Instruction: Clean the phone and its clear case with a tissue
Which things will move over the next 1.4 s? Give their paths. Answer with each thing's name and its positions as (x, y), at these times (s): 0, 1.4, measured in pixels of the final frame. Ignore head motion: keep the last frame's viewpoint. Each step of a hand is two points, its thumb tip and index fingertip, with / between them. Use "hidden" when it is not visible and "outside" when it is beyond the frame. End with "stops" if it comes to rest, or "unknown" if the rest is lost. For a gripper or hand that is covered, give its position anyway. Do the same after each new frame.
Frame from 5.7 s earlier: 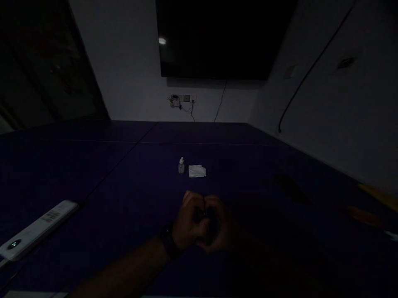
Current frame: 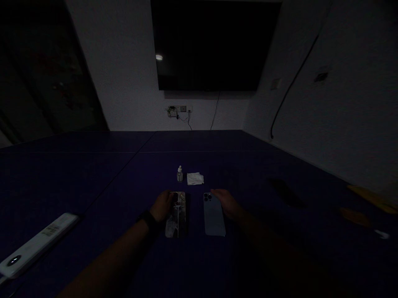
left hand: (178, 195)/(176, 195) (176, 178)/(174, 174)
right hand: (209, 190)/(211, 199) (199, 174)/(201, 175)

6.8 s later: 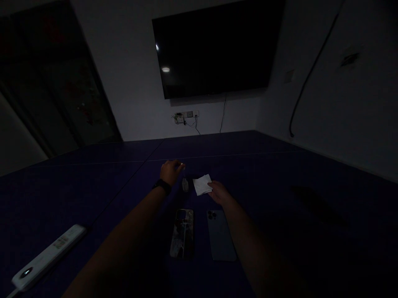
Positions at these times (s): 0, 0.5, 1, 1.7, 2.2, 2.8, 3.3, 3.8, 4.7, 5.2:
phone case: (182, 233) (182, 233) (182, 233) (184, 233) (184, 231) (168, 210) (174, 220) (175, 224) (174, 222) (178, 222)
white tissue: hidden hidden hidden hidden hidden (216, 192) (214, 192) (217, 188) (182, 216) (167, 217)

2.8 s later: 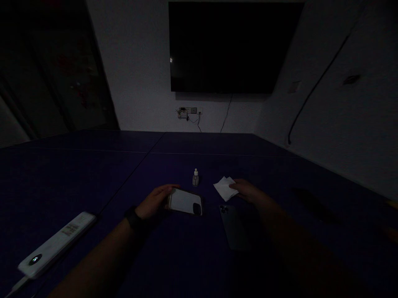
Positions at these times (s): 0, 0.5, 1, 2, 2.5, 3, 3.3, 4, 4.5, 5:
phone case: (185, 202) (189, 212) stops
white tissue: (226, 188) (225, 188) (228, 185) (196, 209) (179, 209) (201, 210) (199, 209) (178, 211) (183, 211) (190, 211)
left hand: (173, 187)/(180, 188) (182, 215)/(183, 197) (178, 233)/(179, 202) (175, 233)/(178, 206) stops
right hand: (228, 187)/(226, 185) (228, 187)/(225, 185) (227, 184)/(226, 182) (200, 222)/(189, 216) (178, 220)/(170, 214) (203, 215)/(196, 213) (198, 216)/(193, 216) (185, 222)/(174, 223) (192, 224)/(178, 228) (198, 223)/(187, 228)

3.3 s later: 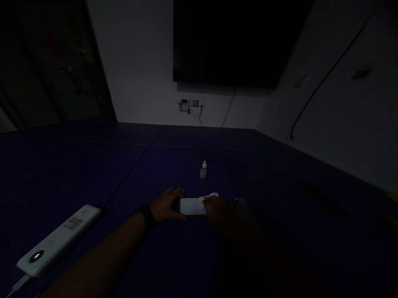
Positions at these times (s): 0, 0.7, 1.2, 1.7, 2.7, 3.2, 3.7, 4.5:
phone case: (198, 206) (197, 207) (197, 208) (197, 207) (197, 208) (196, 208) (204, 227) (205, 234)
white tissue: (209, 201) (188, 203) (194, 204) (200, 203) (206, 205) (206, 201) (201, 208) (193, 222)
left hand: (186, 224)/(187, 199) (186, 224)/(187, 198) (186, 224)/(187, 198) (186, 224)/(187, 198) (185, 224)/(187, 199) (187, 229)/(186, 203) (192, 236)/(193, 206) (188, 246)/(196, 209)
right hand: (209, 209)/(202, 208) (196, 214)/(184, 215) (205, 217)/(190, 221) (210, 215)/(198, 221) (214, 217)/(199, 216) (204, 210)/(195, 205) unknown

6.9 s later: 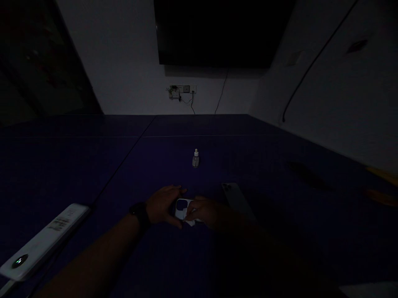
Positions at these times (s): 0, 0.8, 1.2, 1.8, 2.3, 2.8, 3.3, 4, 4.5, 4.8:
white tissue: (191, 217) (192, 204) (191, 203) (190, 201) (188, 200) (192, 205) (188, 206) (188, 203) (196, 208) hidden
right hand: (192, 220)/(184, 224) (191, 205)/(188, 207) (180, 209)/(173, 208) (182, 206)/(178, 205) (191, 204)/(188, 206) (194, 207)/(188, 211) (188, 211)/(181, 214) (191, 205)/(187, 209) (200, 209)/(193, 210) (207, 205)/(197, 203)

